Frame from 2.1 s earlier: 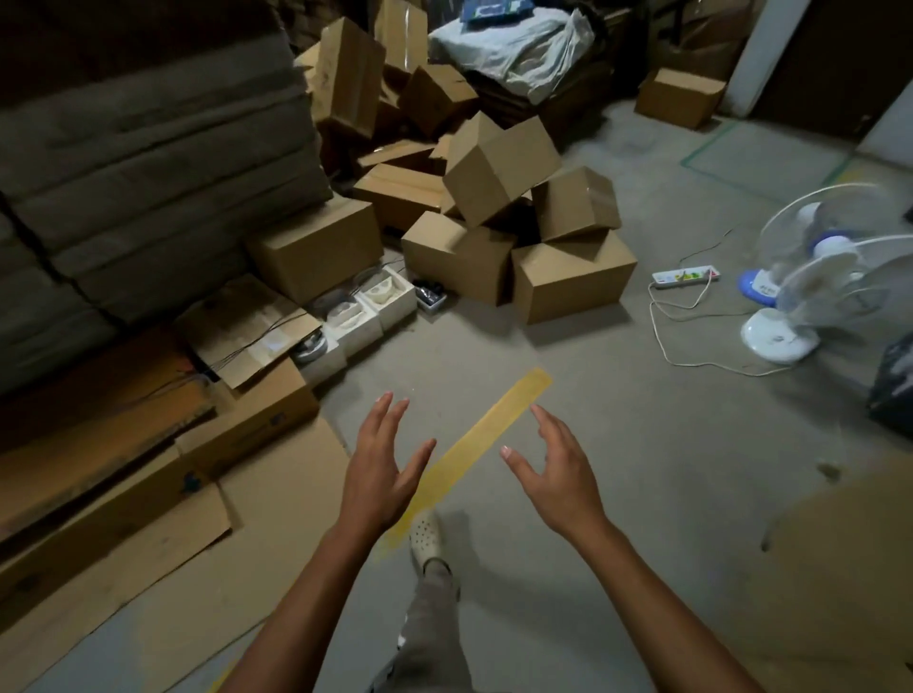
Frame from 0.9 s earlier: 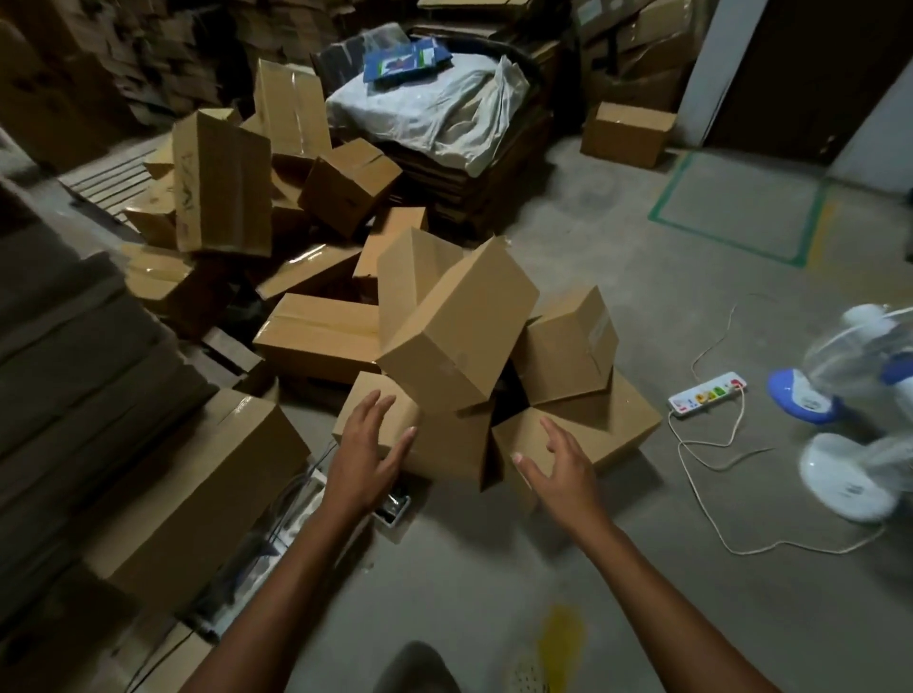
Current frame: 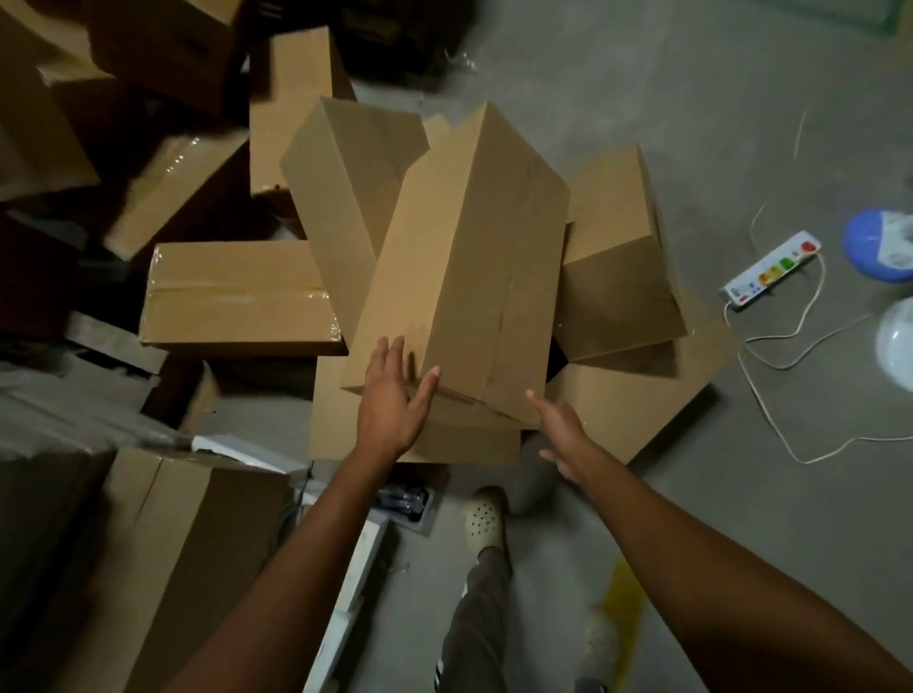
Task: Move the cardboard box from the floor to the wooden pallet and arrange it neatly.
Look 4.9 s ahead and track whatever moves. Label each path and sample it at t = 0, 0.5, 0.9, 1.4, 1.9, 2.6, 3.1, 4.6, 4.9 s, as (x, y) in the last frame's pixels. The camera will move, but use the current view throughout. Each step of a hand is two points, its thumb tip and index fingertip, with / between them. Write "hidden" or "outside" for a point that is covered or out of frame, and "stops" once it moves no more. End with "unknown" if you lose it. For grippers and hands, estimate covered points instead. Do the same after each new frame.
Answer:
brown cardboard box: (464, 264) (463, 268) (463, 296) (554, 439) outside hidden hidden hidden hidden
left hand: (435, 366)/(397, 334) (432, 362)/(407, 348) (426, 308)/(404, 274) (517, 401)/(469, 291) unknown
right hand: (528, 392)/(555, 399) (520, 383)/(531, 397) (539, 391)/(552, 396) (840, 504)/(775, 471) unknown

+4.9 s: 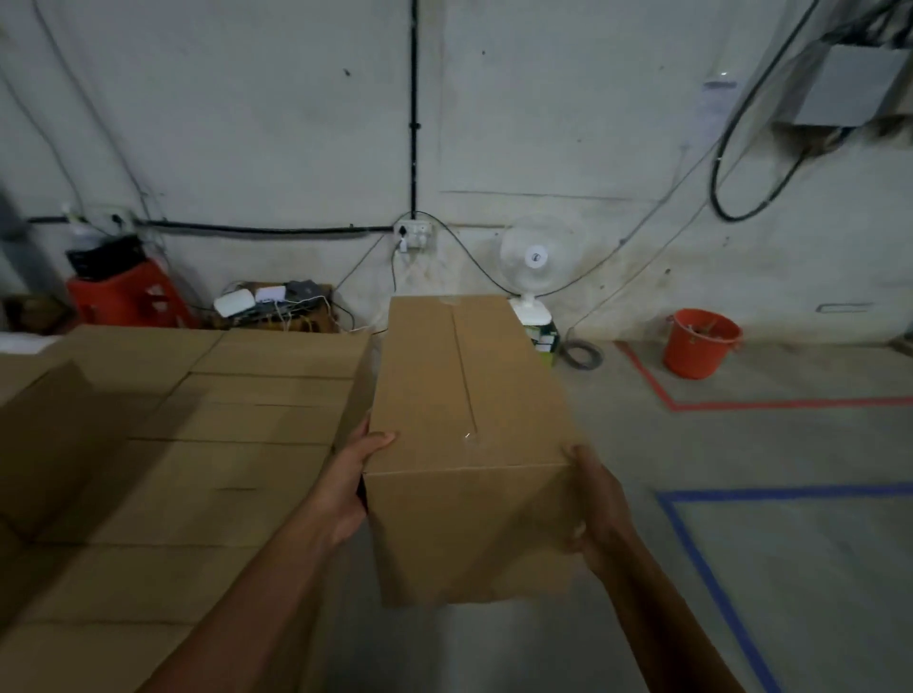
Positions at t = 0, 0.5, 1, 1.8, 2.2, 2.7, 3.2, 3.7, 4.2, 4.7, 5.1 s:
brown cardboard box: (471, 446) (440, 340) (318, 316) (225, 315) (187, 311) (115, 334) (89, 347) (60, 344) (58, 342) (57, 342) (66, 346)
left hand: (396, 442)/(404, 418) (411, 344)/(405, 324) (299, 303)/(283, 290) (208, 283)/(211, 284) (186, 271)/(174, 285) (137, 325)/(120, 332) (125, 359)/(27, 354) (98, 366)/(40, 355) (77, 356)/(35, 356) (83, 355)/(46, 355) (89, 363)/(42, 351)
right hand: (568, 454)/(555, 463) (521, 311)/(511, 324) (383, 273)/(376, 286) (268, 261)/(265, 274) (233, 263)/(231, 276) (192, 300)/(179, 289) (174, 332)/(141, 309) (143, 331)/(114, 309) (134, 329)/(104, 308) (141, 331)/(107, 311) (145, 321)/(120, 307)

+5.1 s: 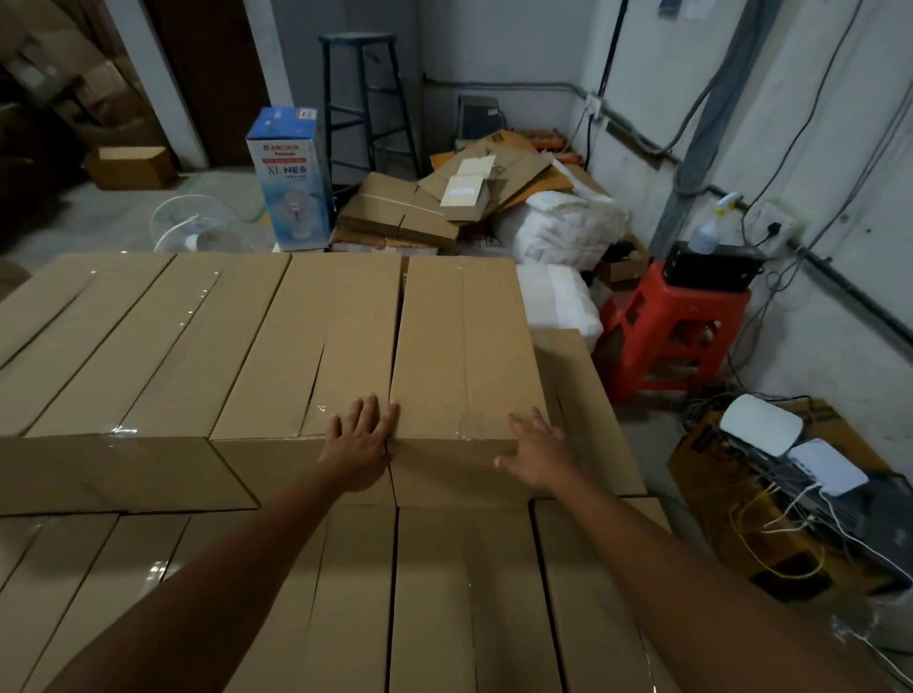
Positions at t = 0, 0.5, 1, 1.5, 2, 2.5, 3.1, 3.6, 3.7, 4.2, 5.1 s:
left hand: (396, 449)/(390, 398) (451, 420)/(431, 346) outside/(448, 609) unknown
right hand: (495, 458)/(511, 407) (532, 440)/(565, 381) outside/(862, 633) unknown

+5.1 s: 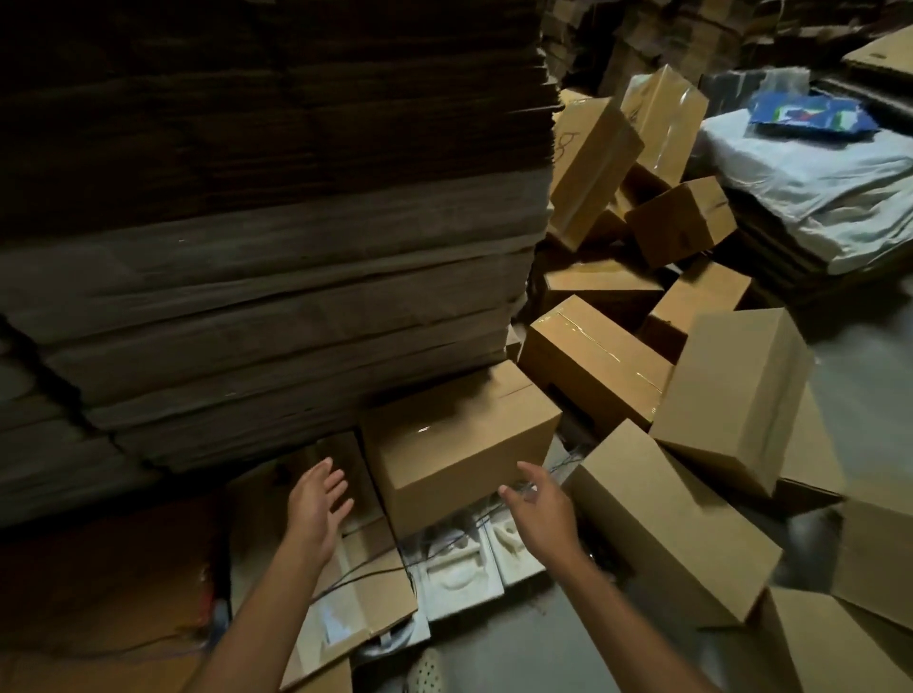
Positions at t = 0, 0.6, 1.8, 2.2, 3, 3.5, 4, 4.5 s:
brown cardboard box with clear tape: (459, 443) (459, 443) (496, 453) (510, 457) (663, 659) outside hidden hidden
left hand: (330, 471)/(328, 465) (386, 446)/(388, 447) (439, 431)/(441, 430) (486, 341)/(494, 349) (728, 434)/(719, 478) unknown
right hand: (504, 492)/(519, 465) (466, 472)/(476, 466) (518, 473)/(519, 476) (613, 377)/(589, 398) outside unknown

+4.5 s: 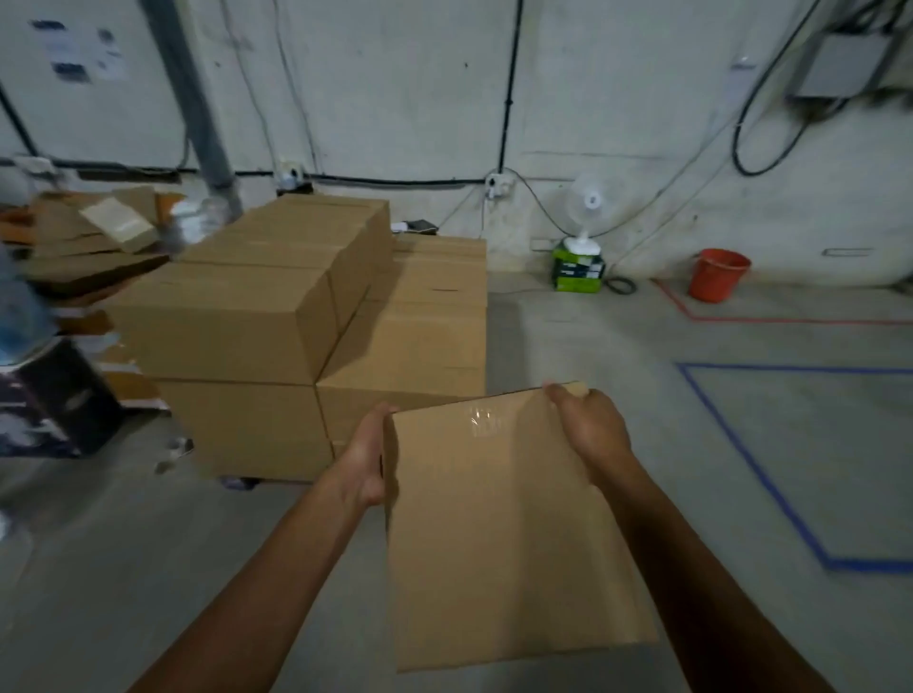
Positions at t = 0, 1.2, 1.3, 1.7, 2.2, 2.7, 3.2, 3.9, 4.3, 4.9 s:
brown cardboard box with clear tape: (511, 526) (634, 258) (629, 247) (600, 203) (556, 183) (511, 173) (454, 172) (397, 181) (381, 195) (364, 197)
left hand: (392, 414)/(417, 432) (598, 230)/(608, 233) (591, 225)/(601, 229) (570, 193)/(578, 192) (538, 177)/(539, 182) (508, 166)/(501, 166) (454, 159)/(446, 160) (413, 166)/(399, 177) (408, 186)/(385, 193) (390, 198)/(375, 203)
right hand: (550, 376)/(564, 399) (679, 234)/(677, 257) (669, 225)/(669, 238) (629, 182)/(625, 196) (581, 174)/(576, 174) (531, 161)/(530, 160) (470, 155)/(466, 158) (414, 169)/(408, 171) (406, 191)/(398, 189) (396, 198)/(382, 187)

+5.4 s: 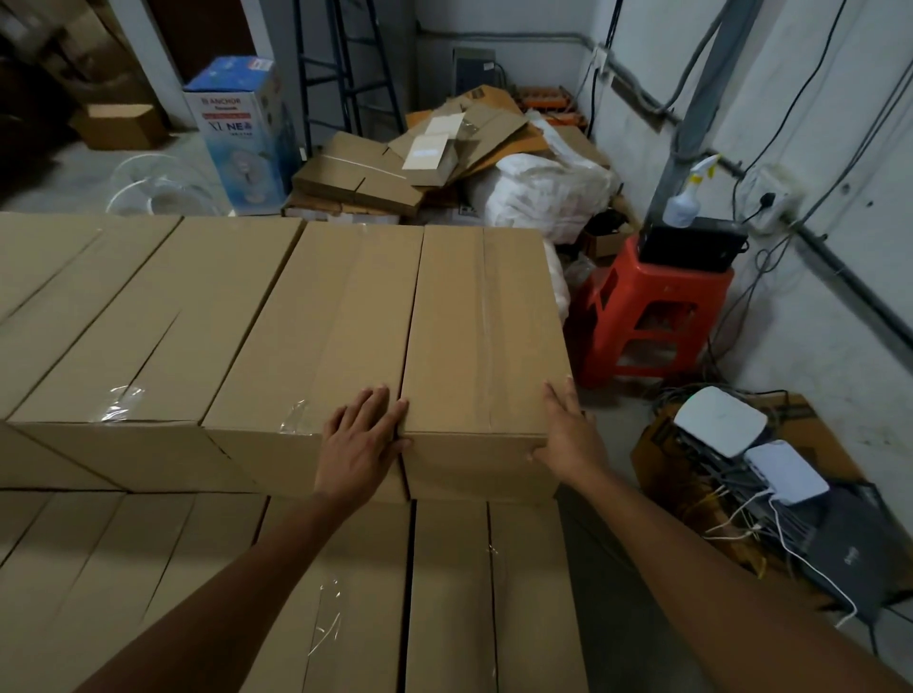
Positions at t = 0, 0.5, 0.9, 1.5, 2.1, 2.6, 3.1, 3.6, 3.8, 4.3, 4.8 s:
left hand: (406, 435)/(400, 403) (395, 443)/(399, 388) (399, 440)/(404, 390) (399, 433)/(394, 387) (429, 485)/(396, 386) unknown
right hand: (528, 453)/(549, 378) (503, 448)/(546, 375) (508, 448)/(548, 377) (508, 449)/(550, 387) (505, 485)/(566, 403) unknown

